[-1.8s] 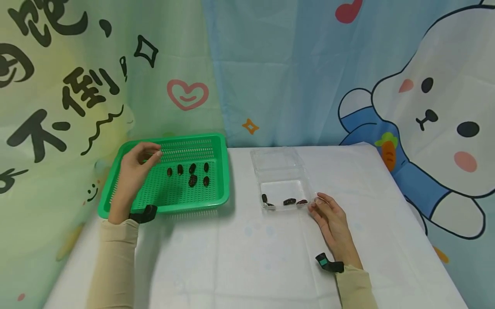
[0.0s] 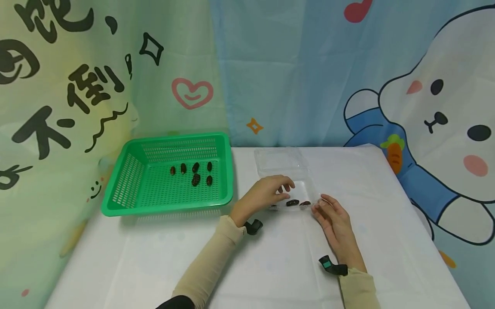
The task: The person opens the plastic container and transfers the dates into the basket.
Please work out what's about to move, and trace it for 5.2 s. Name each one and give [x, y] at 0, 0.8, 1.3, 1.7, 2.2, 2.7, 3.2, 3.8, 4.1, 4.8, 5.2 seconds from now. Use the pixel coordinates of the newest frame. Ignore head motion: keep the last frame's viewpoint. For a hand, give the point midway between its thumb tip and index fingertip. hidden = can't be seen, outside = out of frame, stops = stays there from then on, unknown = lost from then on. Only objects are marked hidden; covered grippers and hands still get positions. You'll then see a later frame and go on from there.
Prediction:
dark brown date: [292, 203] [293, 203] [293, 201] [290, 191] [276, 175] [253, 162] [226, 162] [207, 168] [196, 170] [183, 174] [182, 181]
left hand: [296, 192] [296, 203] [294, 200] [292, 191] [281, 177] [260, 168] [232, 165] [212, 167] [203, 167] [192, 174] [192, 180]

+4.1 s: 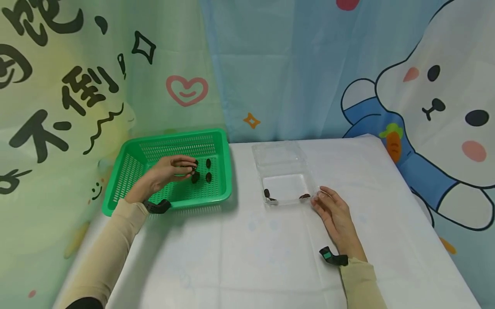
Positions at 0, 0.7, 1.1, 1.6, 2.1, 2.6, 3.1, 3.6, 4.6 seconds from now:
dark brown date: [194, 167] [182, 172] [181, 179] stops
left hand: [201, 164] [191, 171] [191, 178] [192, 177] [191, 177] [193, 166] [204, 163] [236, 174] [294, 190]

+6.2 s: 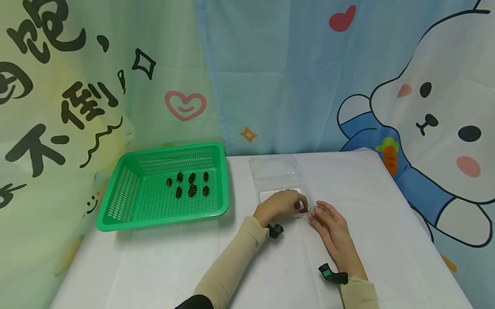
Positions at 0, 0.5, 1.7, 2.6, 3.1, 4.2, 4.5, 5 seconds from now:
reddish brown date: [303, 210] [304, 210] [301, 204] [297, 197] [295, 195] [271, 179] [257, 178] [227, 173]
left hand: [308, 209] [308, 209] [306, 204] [301, 197] [299, 195] [275, 179] [261, 174] [233, 172]

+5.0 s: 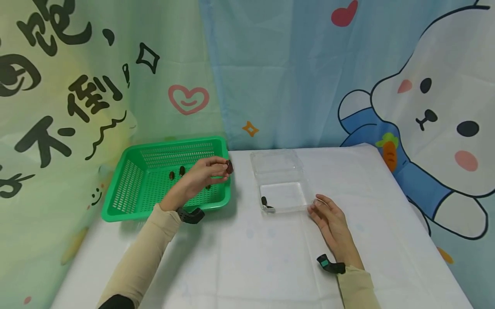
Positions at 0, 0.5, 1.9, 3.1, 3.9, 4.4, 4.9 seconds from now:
reddish brown date: [229, 167] [208, 163] [172, 185] stops
left hand: [235, 166] [214, 162] [179, 184] [176, 182] [198, 171] [229, 178] [264, 184]

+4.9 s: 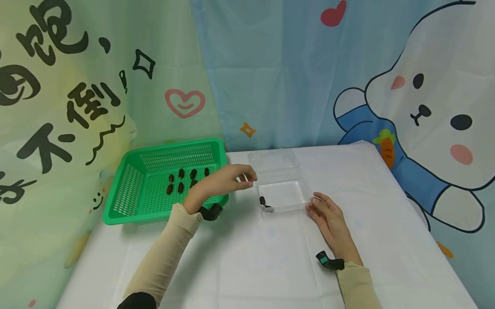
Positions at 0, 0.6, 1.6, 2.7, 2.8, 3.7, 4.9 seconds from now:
dark brown date: [268, 207] [268, 207] hidden [273, 202] [273, 198] [258, 174] [190, 161]
left hand: [261, 184] [282, 194] [280, 203] [277, 204] [277, 202] [263, 176] [200, 156]

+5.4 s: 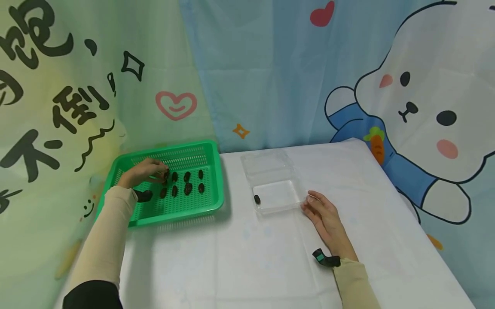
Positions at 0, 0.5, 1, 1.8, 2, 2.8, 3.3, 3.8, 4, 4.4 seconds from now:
dark brown date: [166, 174] [157, 183] stops
left hand: [177, 168] [164, 178] [163, 181] [164, 172] [175, 166] [224, 165] [251, 176] [266, 188] [267, 193] [267, 194]

